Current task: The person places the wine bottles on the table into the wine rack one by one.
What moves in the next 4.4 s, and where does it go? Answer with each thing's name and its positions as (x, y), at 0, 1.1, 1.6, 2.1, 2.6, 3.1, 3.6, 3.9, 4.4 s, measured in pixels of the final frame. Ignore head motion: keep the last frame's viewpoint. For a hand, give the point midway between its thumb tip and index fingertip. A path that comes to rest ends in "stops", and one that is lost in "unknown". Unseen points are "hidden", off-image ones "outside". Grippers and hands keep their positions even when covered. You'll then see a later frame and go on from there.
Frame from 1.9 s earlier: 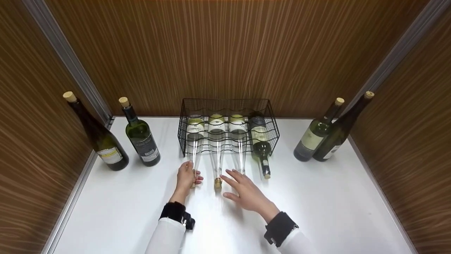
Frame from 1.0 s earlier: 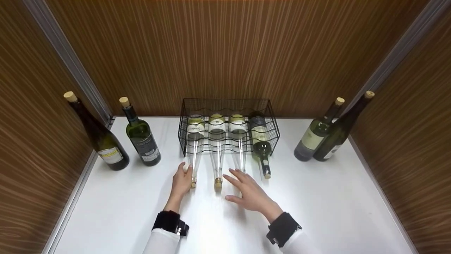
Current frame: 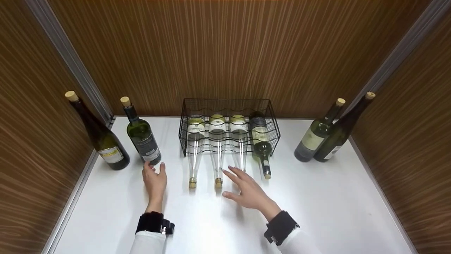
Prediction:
green wine bottle with blue and cream label: (141, 137) (141, 137) (141, 137) (141, 136) (141, 137) (146, 139) (157, 140) (163, 145) (173, 153)
left hand: (160, 160) (144, 147) (143, 143) (148, 139) (148, 141) (153, 141) (161, 141) (165, 145) (171, 149)
right hand: (228, 180) (216, 176) (214, 177) (211, 178) (210, 179) (211, 177) (213, 171) (214, 165) (218, 160)

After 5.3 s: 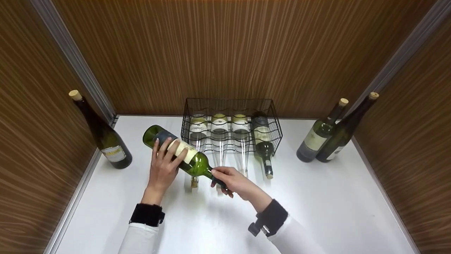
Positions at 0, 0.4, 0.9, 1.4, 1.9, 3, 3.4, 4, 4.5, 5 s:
green wine bottle with blue and cream label: (186, 155) (189, 155) (194, 155) (201, 149) (208, 146) (247, 134) (259, 131) (267, 128) stops
left hand: (186, 152) (190, 151) (192, 150) (196, 151) (202, 152) (213, 156) (213, 157) (213, 157) (219, 159) (232, 163)
right hand: (213, 171) (216, 175) (219, 178) (224, 176) (228, 174) (256, 159) (266, 156) (273, 154) (275, 149) (274, 148)

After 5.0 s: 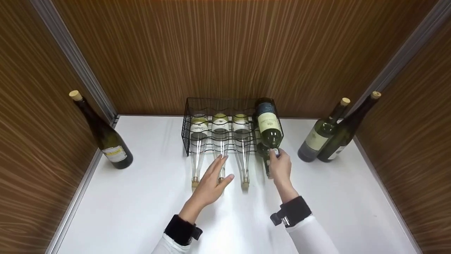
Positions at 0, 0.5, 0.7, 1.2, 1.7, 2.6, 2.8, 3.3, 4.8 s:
left hand: (233, 163) (238, 165) (239, 165) (238, 166) (232, 166) (199, 158) (189, 157) (161, 156) (108, 140)
right hand: (275, 148) (276, 145) (276, 144) (277, 143) (277, 143) (268, 142) (265, 143) (246, 149) (213, 170)

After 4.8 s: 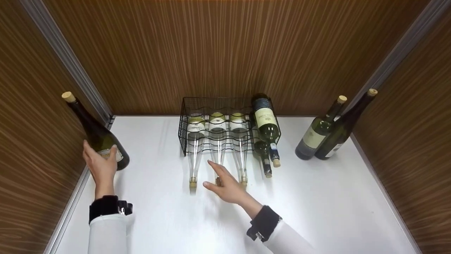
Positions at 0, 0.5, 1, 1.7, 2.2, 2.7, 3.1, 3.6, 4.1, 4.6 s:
tall tapered brown wine bottle with white label: (99, 136) (99, 136) (102, 138) (110, 145) (110, 145) (111, 145) (116, 146) (133, 146) (152, 145) (170, 149)
left hand: (103, 141) (101, 137) (107, 140) (117, 145) (120, 145) (121, 144) (125, 145) (141, 145) (156, 145) (172, 147)
right hand: (210, 170) (210, 170) (210, 170) (212, 171) (213, 170) (213, 170) (217, 164) (220, 159) (222, 156) (227, 146)

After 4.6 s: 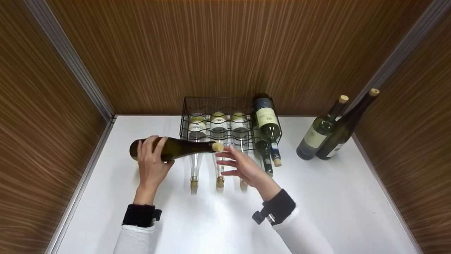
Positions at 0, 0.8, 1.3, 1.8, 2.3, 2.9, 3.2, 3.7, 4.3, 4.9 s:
tall tapered brown wine bottle with white label: (172, 148) (185, 158) (187, 160) (191, 155) (199, 146) (215, 136) (223, 134) (234, 132) (243, 130) (243, 128)
left hand: (173, 146) (187, 153) (194, 157) (194, 151) (196, 148) (215, 150) (219, 153) (220, 154) (223, 156) unknown
right hand: (228, 146) (225, 160) (222, 177) (223, 176) (229, 174) (237, 167) (240, 165) (245, 162) (249, 158) (249, 156)

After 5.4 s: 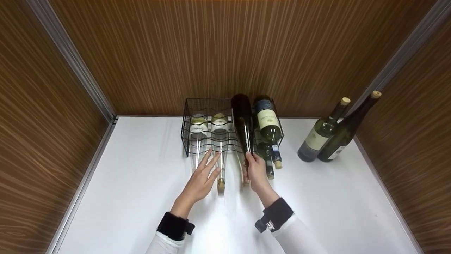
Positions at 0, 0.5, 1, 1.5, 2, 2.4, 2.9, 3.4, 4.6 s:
right hand: (250, 154) (253, 153) (249, 156) (250, 155) (249, 155) (245, 157) (246, 156) (257, 152) (310, 141)

